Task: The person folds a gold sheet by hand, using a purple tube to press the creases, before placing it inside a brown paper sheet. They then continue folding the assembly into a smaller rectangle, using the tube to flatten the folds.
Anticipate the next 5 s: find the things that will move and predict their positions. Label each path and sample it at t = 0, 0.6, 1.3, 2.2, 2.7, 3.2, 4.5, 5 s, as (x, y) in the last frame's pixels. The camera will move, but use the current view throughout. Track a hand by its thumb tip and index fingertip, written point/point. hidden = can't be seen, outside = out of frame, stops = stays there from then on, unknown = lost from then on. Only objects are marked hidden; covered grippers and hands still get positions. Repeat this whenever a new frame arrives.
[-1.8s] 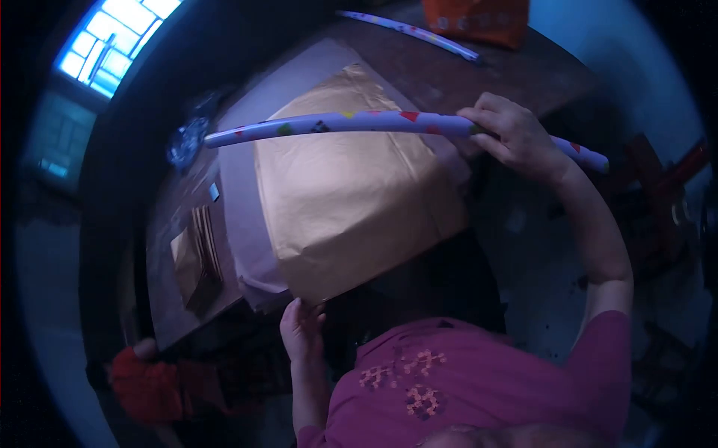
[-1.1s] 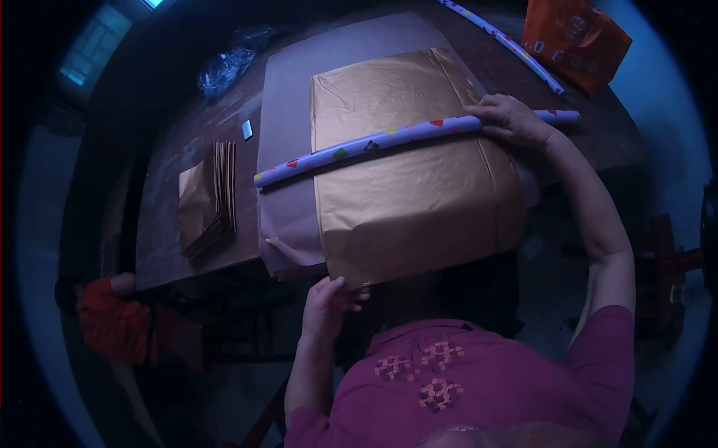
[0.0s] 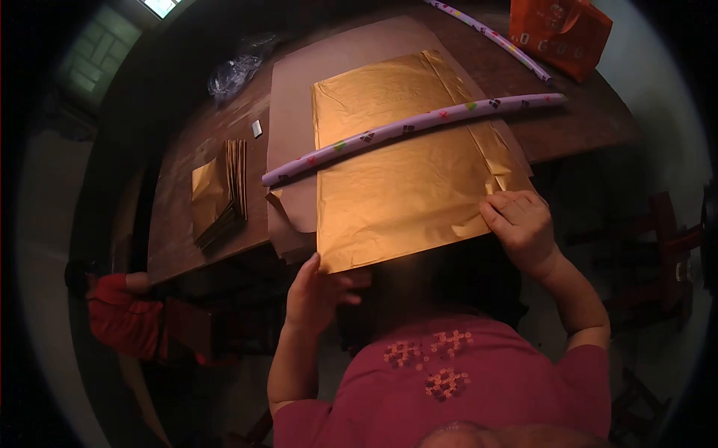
gold foil paper sheet: (406, 162) (372, 100) (375, 99) (377, 103) (383, 106) (392, 109) (394, 110) (392, 105)
purple patterned tube: (417, 122) (412, 121) (499, 99) stops
left hand: (315, 262)/(340, 264) (307, 152)/(319, 146) (310, 90)/(309, 105) (310, 101)/(308, 108) (310, 97)/(308, 101) (308, 101)/(307, 105) stops
right hand: (496, 218)/(490, 205) (488, 97)/(480, 89) (412, 66)/(409, 69) (411, 56)/(416, 58) (418, 65)/(418, 59) (426, 49)/(424, 48) (435, 56)/(433, 52) (430, 50)/(431, 44)

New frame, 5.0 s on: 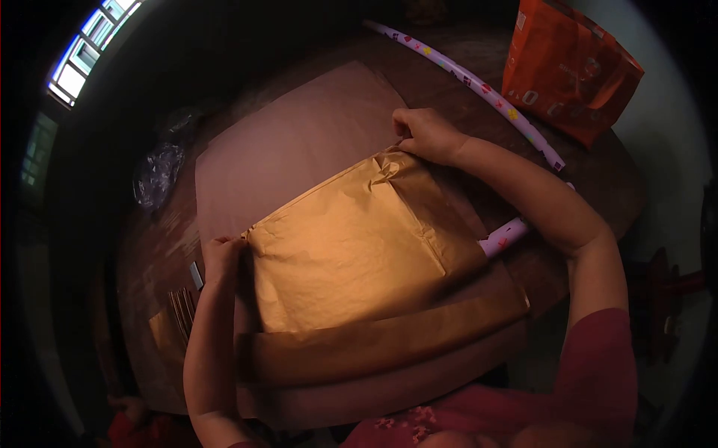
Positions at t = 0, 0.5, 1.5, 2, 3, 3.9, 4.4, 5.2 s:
gold foil paper sheet: (353, 244) (349, 246) (363, 234) (365, 229) (363, 215) (364, 218) (365, 216) (358, 237)
purple patterned tube: (504, 236) (504, 236) (490, 245) (506, 238) hidden (586, 304) (599, 296) (455, 249)
left hand: (242, 241)/(242, 244) (246, 235)/(243, 243) (351, 291)/(347, 230) (347, 288)/(346, 226) stops
right hand: (400, 146)/(402, 133) (402, 145)/(402, 135) (507, 249)/(480, 232) (544, 245)/(536, 232) unknown

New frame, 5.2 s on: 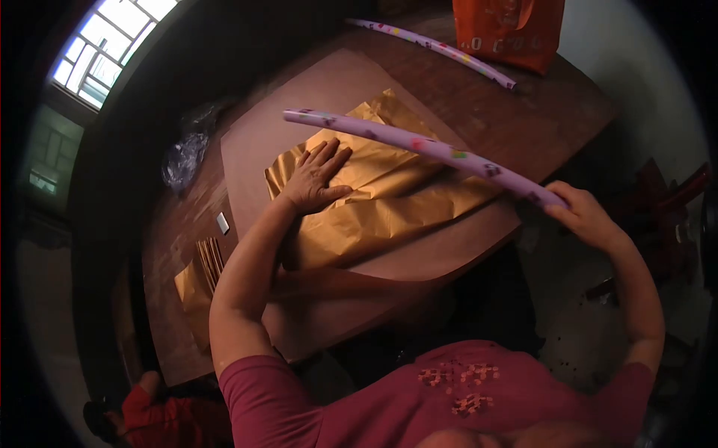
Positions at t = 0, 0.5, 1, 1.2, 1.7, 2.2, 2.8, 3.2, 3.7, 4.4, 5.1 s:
gold foil paper sheet: (359, 168) (361, 163) (358, 172) (359, 174) (361, 164) (360, 165) (358, 167) (342, 177) (342, 177) (342, 177) (347, 166)
purple patterned tube: (432, 149) (367, 129) (334, 119) (327, 121) (373, 123) (422, 87) (375, 135) (378, 135) (378, 135) (380, 134) (341, 185)
large brown paper sheet with gold underside: (309, 132) (309, 132) (309, 132) (309, 132) (309, 132) (309, 132) (309, 132) (361, 233) (357, 243) (364, 226) (364, 226)
right hand: (550, 211)/(546, 201) (364, 139)/(378, 133) (325, 118)/(332, 116) (319, 119)/(327, 116) (375, 126)/(374, 115) (425, 95)/(418, 75) (388, 144)/(377, 125) (386, 141)/(375, 122) (386, 140)/(373, 123) (388, 139)/(375, 121) (342, 192)/(343, 177)

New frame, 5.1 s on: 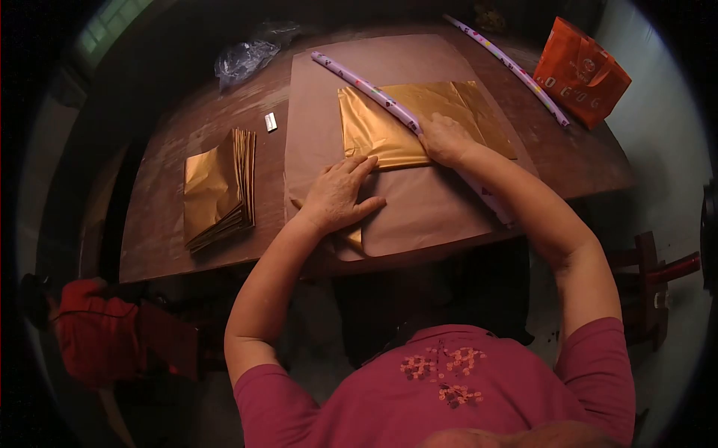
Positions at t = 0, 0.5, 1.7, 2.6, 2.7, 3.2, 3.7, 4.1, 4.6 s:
purple patterned tube: (420, 129) (394, 139) (506, 117) (403, 161) (397, 162) (393, 170) (450, 142) (536, 129) (531, 123)
left hand: (380, 201)/(372, 158) (370, 208)/(360, 165) (372, 210)/(362, 169) (338, 228)/(328, 196) (337, 206)/(331, 182) (352, 185)/(365, 172) (352, 183)/(361, 174) (351, 186)/(361, 177) (359, 175)/(362, 169)
right hand: (420, 134)/(423, 124) (394, 141)/(399, 135) (504, 117)/(507, 114) (403, 172)/(402, 158) (397, 174)/(396, 161) (390, 181)/(387, 167) (450, 147)/(444, 144) (535, 132)/(536, 129) (525, 126)/(525, 109)

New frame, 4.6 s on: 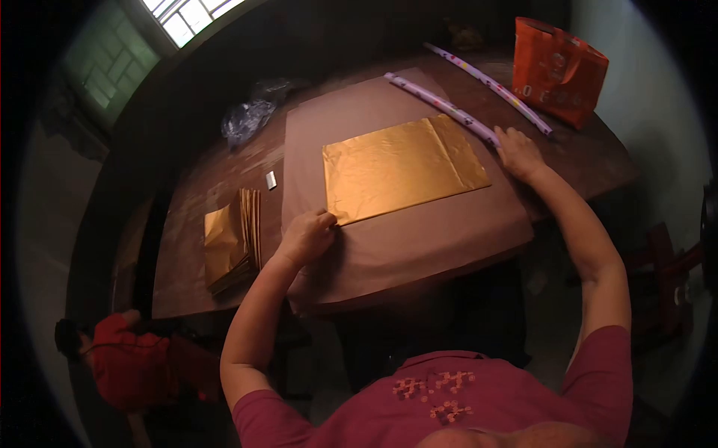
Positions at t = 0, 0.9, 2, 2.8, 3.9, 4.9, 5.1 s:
gold foil paper sheet: (402, 168) (401, 159) (410, 183) (410, 201) (403, 218) (408, 198) (410, 201)
left hand: (330, 227)/(333, 222) (324, 214)/(326, 214) (341, 198)/(351, 199) (352, 216)/(355, 212) (327, 229)/(336, 225) (354, 212)/(351, 220) (352, 212)/(351, 221)
right hand: (499, 148)/(496, 130) (382, 217)/(382, 191) (434, 127)/(429, 129) (473, 155)/(463, 132) (472, 212)/(459, 207) (464, 184)/(467, 185) (465, 185)/(469, 186)

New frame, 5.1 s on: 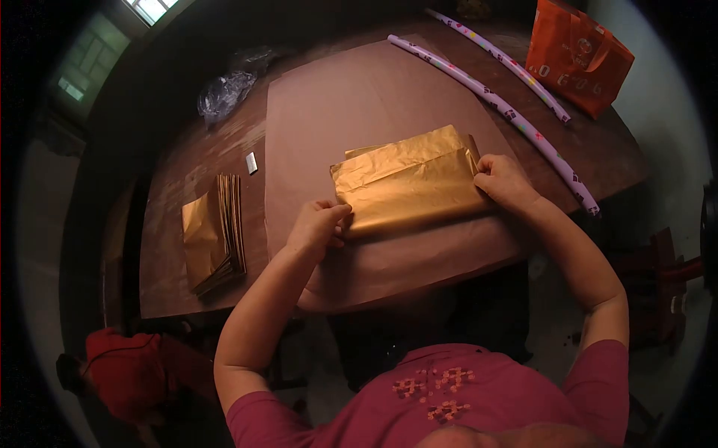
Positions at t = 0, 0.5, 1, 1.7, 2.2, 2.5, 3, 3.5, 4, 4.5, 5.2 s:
gold foil paper sheet: (409, 185) (419, 184) (421, 186) (429, 189) (426, 190) (426, 192) (429, 192) (429, 194) (426, 193) (428, 206) (456, 209)
left hand: (348, 205)/(347, 215) (349, 194)/(351, 203) (350, 196)/(349, 204) (351, 192)/(346, 197) (354, 196)/(345, 198) (354, 198)/(348, 199) (354, 196)/(348, 196) (353, 197)/(345, 195) (352, 196)/(342, 194) (350, 203)/(342, 182) (414, 269)/(434, 238)
right hand: (479, 178)/(482, 178) (488, 189)/(488, 191) (490, 191)/(489, 197) (494, 195)/(497, 208) (494, 203)/(495, 206) (493, 205)/(497, 208) (494, 204)/(497, 207) (494, 205)/(496, 202) (481, 170)/(483, 153) (485, 176)/(482, 175) (460, 256)/(452, 248)

